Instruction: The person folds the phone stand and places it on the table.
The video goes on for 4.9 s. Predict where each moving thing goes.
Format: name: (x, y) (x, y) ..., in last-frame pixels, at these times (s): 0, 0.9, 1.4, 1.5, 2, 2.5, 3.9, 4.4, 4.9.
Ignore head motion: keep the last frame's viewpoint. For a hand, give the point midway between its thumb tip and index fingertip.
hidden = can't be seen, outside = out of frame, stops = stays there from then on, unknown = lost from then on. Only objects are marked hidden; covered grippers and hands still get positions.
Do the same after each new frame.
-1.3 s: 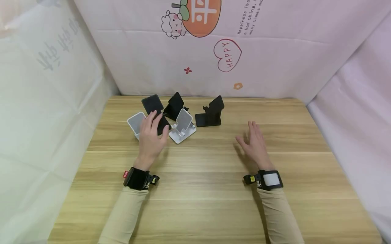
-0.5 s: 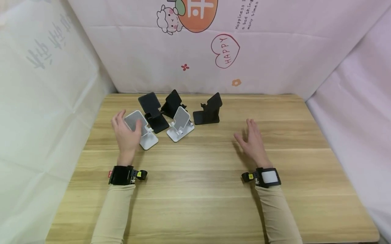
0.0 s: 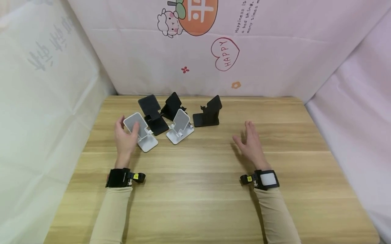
white folding phone stand: (141, 131) (143, 133) (140, 129) (139, 128) (142, 126) (153, 126) (190, 140) (194, 144) (196, 147)
left hand: (134, 119) (139, 120) (135, 117) (134, 116) (136, 112) (146, 110) (191, 128) (196, 131) (200, 134)

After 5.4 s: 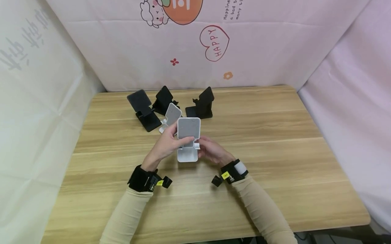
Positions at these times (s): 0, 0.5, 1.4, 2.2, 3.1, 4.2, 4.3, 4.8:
right hand: (196, 140) (195, 140) (194, 143) (192, 146) (191, 146) (195, 145) (195, 145) (197, 139)

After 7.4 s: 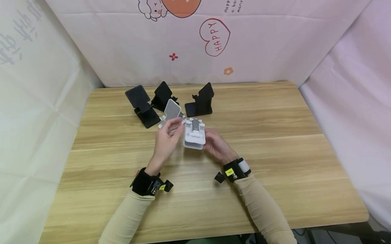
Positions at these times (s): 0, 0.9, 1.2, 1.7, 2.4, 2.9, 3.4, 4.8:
white folding phone stand: (195, 134) (193, 134) (193, 135) (194, 135) (193, 136) (193, 135) (199, 132) (209, 134)
left hand: (186, 122) (188, 128) (188, 128) (189, 129) (189, 130) (189, 130) (187, 129) (184, 128)
right hand: (202, 133) (201, 132) (202, 131) (201, 131) (200, 133) (200, 132) (207, 129) (217, 130)

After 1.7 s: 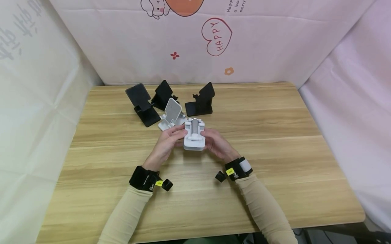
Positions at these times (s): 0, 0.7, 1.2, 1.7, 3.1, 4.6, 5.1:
white folding phone stand: (194, 134) (194, 135) (193, 135) (200, 132) (209, 134) stops
left hand: (190, 128) (190, 129) (189, 129) (188, 128) (184, 127) (154, 107) (133, 99)
right hand: (201, 131) (201, 133) (200, 132) (208, 128) (218, 129) (222, 126) (224, 125)

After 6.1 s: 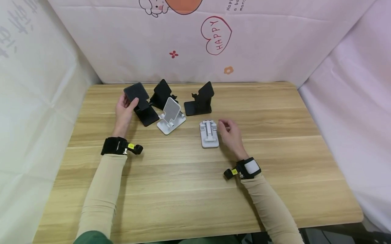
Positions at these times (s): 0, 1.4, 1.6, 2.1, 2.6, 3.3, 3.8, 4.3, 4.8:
black folding phone stand: (141, 104) (138, 106) (138, 103) (138, 98) (151, 98) (171, 110) (179, 118) (182, 125) (184, 127)
left hand: (137, 94) (133, 92) (133, 89) (133, 83) (144, 83) (166, 93) (175, 102) (181, 109) (184, 111)
right hand: (223, 121) (218, 124) (217, 124) (216, 124) (213, 123) (200, 125) (194, 126) (199, 125) (196, 130)

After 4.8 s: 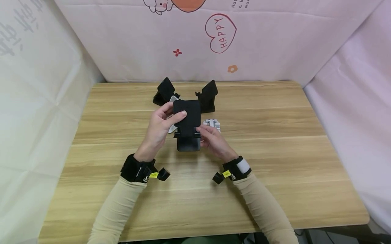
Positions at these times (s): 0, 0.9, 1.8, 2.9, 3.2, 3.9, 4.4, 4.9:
left hand: (188, 109) (194, 117) stops

